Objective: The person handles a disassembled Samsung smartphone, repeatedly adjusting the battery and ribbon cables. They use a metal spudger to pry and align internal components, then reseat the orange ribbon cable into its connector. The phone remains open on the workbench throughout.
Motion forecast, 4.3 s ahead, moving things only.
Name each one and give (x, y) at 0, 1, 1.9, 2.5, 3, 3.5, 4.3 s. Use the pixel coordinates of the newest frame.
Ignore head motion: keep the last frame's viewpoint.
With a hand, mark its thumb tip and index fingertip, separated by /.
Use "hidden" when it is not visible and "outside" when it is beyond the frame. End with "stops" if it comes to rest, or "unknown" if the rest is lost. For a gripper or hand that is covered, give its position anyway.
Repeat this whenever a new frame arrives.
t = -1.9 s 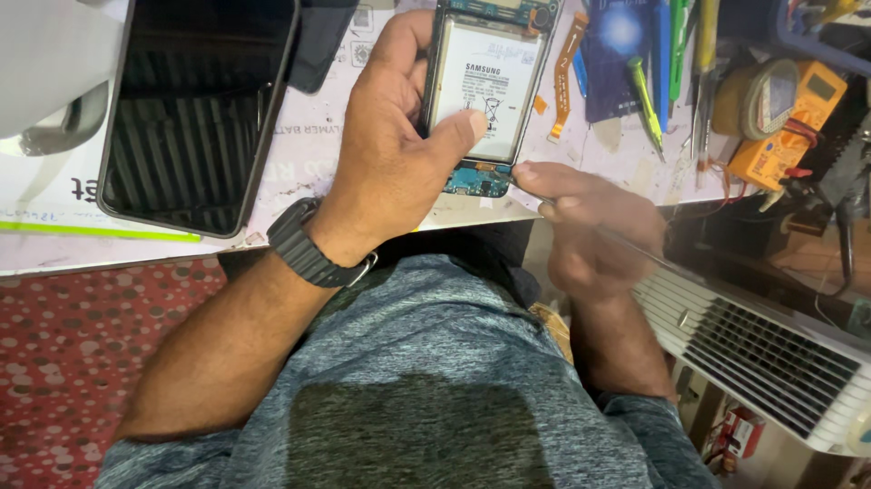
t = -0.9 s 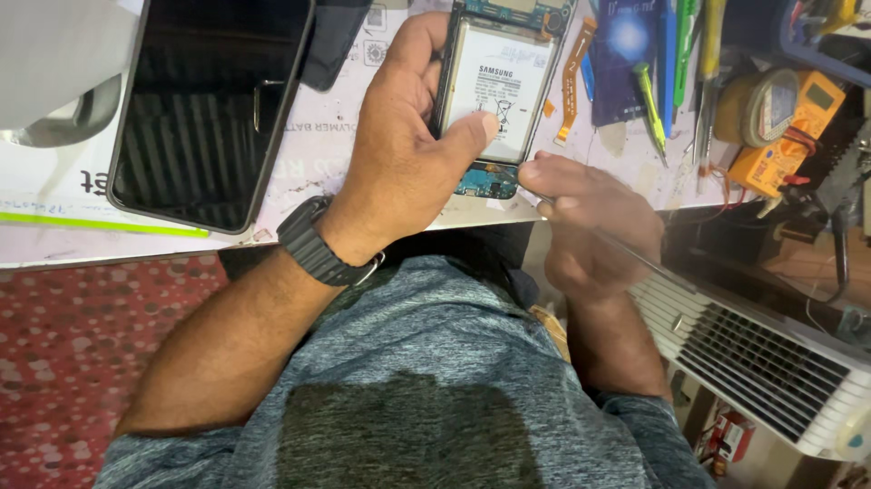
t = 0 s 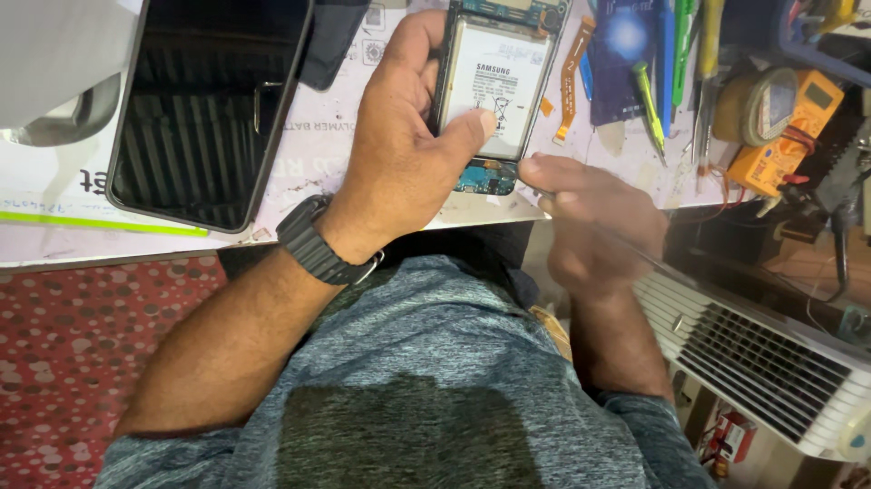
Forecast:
opened Samsung smartphone: (495, 82) (493, 78) (495, 80) (500, 71) (502, 70) (503, 71) (496, 54)
thin metal spudger: (608, 232) (619, 231) (611, 241) (612, 230) (613, 220) (613, 221) (720, 195)
left hand: (486, 111)/(478, 47) (485, 113)/(474, 41) (486, 113)/(476, 45) (485, 112)/(475, 38) (492, 110)/(480, 35) (492, 112)/(480, 42) (490, 111)/(485, 25)
right hand: (559, 196)/(567, 184) (569, 233)/(586, 191) (566, 198)/(569, 191) (560, 215)/(576, 185) (558, 218)/(576, 182) (562, 238)/(569, 183) (714, 190)/(754, 158)

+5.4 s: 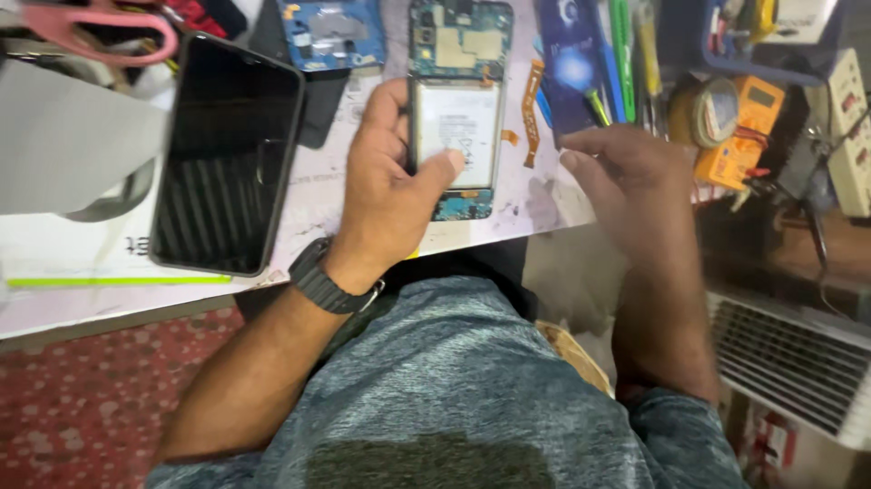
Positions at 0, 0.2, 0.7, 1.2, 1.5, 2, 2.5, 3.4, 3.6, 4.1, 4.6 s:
opened Samsung smartphone: (457, 111) (467, 115) (486, 126) (467, 120) (449, 112) (449, 114) (455, 106) (452, 110) (462, 122) (484, 139) (484, 145)
long orange ribbon cable: (528, 111) (528, 111) (528, 111) (528, 111) (528, 111) (528, 111) (528, 111) (537, 113) (519, 82) stops
left hand: (455, 154)/(440, 92) (460, 160)/(448, 98) (469, 163)/(467, 115) (460, 160)/(458, 117) (450, 146)/(438, 109) (435, 152)/(432, 108) (446, 148)/(443, 97) (445, 151)/(442, 99) (453, 162)/(456, 110) (462, 175)/(472, 121) (474, 160)/(474, 133)
right hand: (567, 157)/(572, 139) (523, 155)/(512, 126) (513, 156)/(511, 133) (614, 126)/(617, 103) (616, 149)/(624, 135) (556, 148)/(564, 125) (555, 115)/(553, 95) (543, 111)/(547, 93) (530, 101)/(517, 84) (526, 134)/(516, 102) (514, 143)/(511, 107)

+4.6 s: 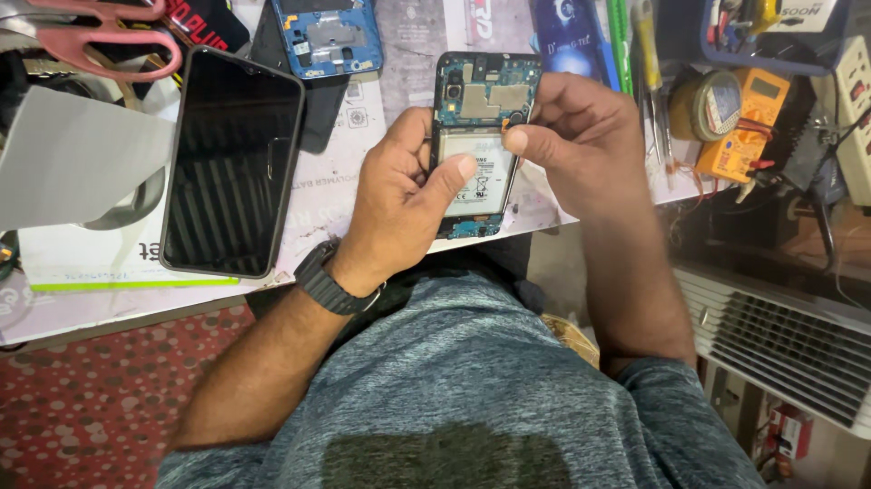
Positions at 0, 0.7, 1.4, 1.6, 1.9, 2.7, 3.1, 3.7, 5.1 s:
opened Samsung smartphone: (480, 143) (463, 159) (462, 161) (463, 160) (465, 159) (469, 160) (461, 161) (488, 147) (467, 120)
left hand: (471, 158)/(471, 131) (468, 157)/(444, 109) (471, 164)/(446, 105) (472, 165)/(442, 101) (470, 167)/(439, 92) (475, 171)/(444, 105) (470, 166)/(440, 93) (475, 171)/(467, 130) (466, 149)/(455, 107)
right hand: (511, 141)/(507, 104) (493, 165)/(491, 128) (491, 164)/(484, 120) (491, 152)/(487, 122) (492, 151)/(491, 119) (492, 154)/(500, 138) (484, 155)/(487, 130) (512, 133)/(508, 101) (556, 142)/(554, 122)

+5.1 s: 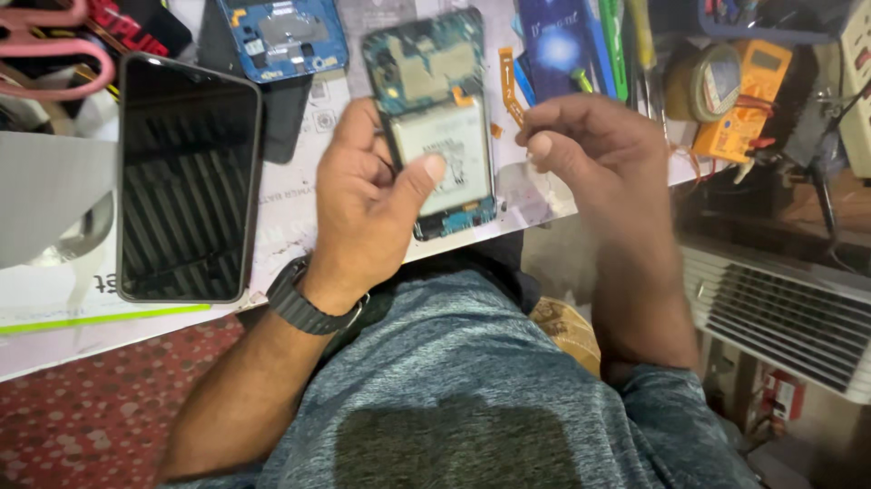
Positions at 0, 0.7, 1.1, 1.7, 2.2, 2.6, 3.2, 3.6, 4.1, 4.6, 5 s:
opened Samsung smartphone: (435, 125) (451, 134) (414, 117) (413, 114) (414, 113) (409, 111) (415, 117) (419, 124) (419, 126) (413, 119) (414, 136)
long orange ribbon cable: (510, 95) (510, 95) (510, 95) (510, 95) (510, 95) (508, 89) (512, 85) (514, 86) (509, 83) (514, 84) (512, 132)
left hand: (437, 158)/(421, 111) (448, 171)/(438, 126) (423, 143)/(401, 109) (418, 146)/(397, 99) (418, 145)/(398, 98) (416, 142)/(395, 95) (419, 145)/(402, 98) (423, 148)/(407, 109) (422, 148)/(407, 109) (415, 149)/(400, 100) (413, 157)/(343, 54)
right hand: (536, 142)/(534, 119) (494, 117)/(489, 91) (539, 147)/(548, 125) (505, 93)/(520, 35) (506, 90)/(520, 25) (508, 77)/(524, 19) (499, 41)/outside (502, 42)/outside (497, 44)/outside (508, 43)/outside (521, 74)/outside

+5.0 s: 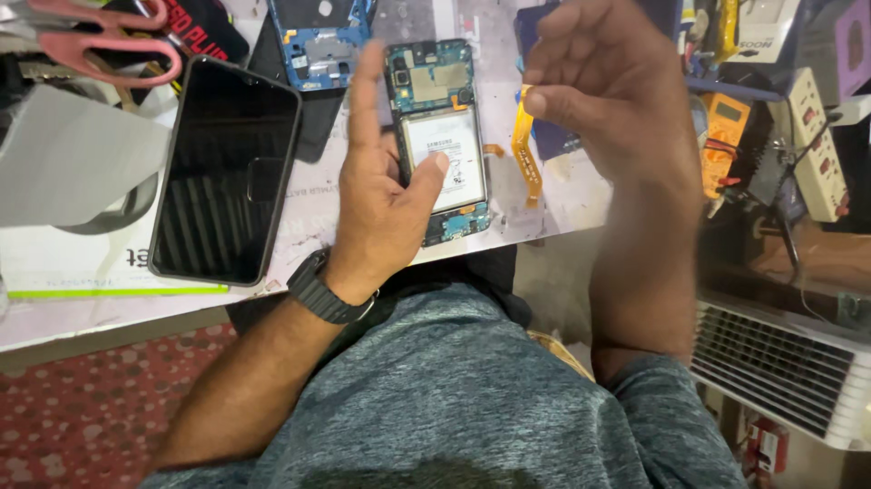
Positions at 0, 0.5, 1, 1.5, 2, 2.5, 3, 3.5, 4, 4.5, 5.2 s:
opened Samsung smartphone: (440, 141) (435, 135) (429, 129) (432, 133) (435, 150) (435, 152) (434, 137) (436, 137) (435, 144) (480, 110) (437, 115)
long orange ribbon cable: (521, 143) (450, 169) (440, 153) (447, 159) (490, 164) (455, 152) (440, 154) (443, 149) (446, 161) (476, 121) (452, 127)
left hand: (436, 159)/(389, 69) (454, 170)/(448, 164) (445, 156)/(444, 156) (449, 161)/(443, 160) (445, 165)/(442, 158) (433, 176)/(442, 154) (443, 175)/(441, 148) (457, 172)/(444, 157) (451, 188)/(445, 164) (497, 159)/(496, 155) (461, 152)/(450, 147)
right hand: (530, 97)/(553, 32) (464, 121)/(484, 54) (498, 161)/(512, 134) (485, 191)/(489, 155) (503, 194)/(501, 178) (482, 193)/(501, 163) (469, 193)/(491, 159) (467, 188)/(488, 158) (472, 201)/(493, 164) (515, 189)/(544, 144) (481, 176)/(480, 147)

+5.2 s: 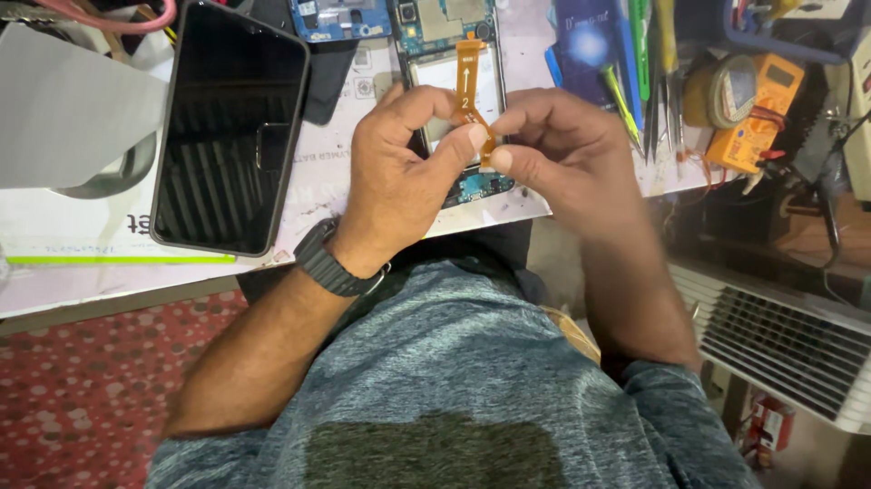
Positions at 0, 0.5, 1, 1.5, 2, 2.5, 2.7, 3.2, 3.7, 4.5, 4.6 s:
opened Samsung smartphone: (452, 90) (460, 96) (457, 101) (470, 83) stops
long orange ribbon cable: (468, 106) (484, 99) (500, 96) (506, 103) (500, 100) (497, 103) (497, 104) (491, 115) (491, 114) (497, 106) (498, 104)
left hand: (478, 133)/(465, 126) (474, 153)/(471, 104) (475, 141)/(473, 102) (464, 143)/(478, 116) (467, 144)/(480, 113) (458, 149)/(477, 114) (452, 155)/(473, 121) (449, 159)/(471, 125) (454, 167)/(468, 129) (441, 166)/(472, 127) (442, 165)/(475, 125)
right hand: (498, 160)/(499, 127) (502, 148)/(505, 145) (507, 141)/(505, 131) (505, 152)/(501, 136) (504, 150)/(500, 145) (503, 152)/(502, 138) (498, 149)/(501, 136) (491, 153)/(497, 141) (491, 152)/(497, 142) (497, 154)/(501, 138) (498, 152)/(501, 139)

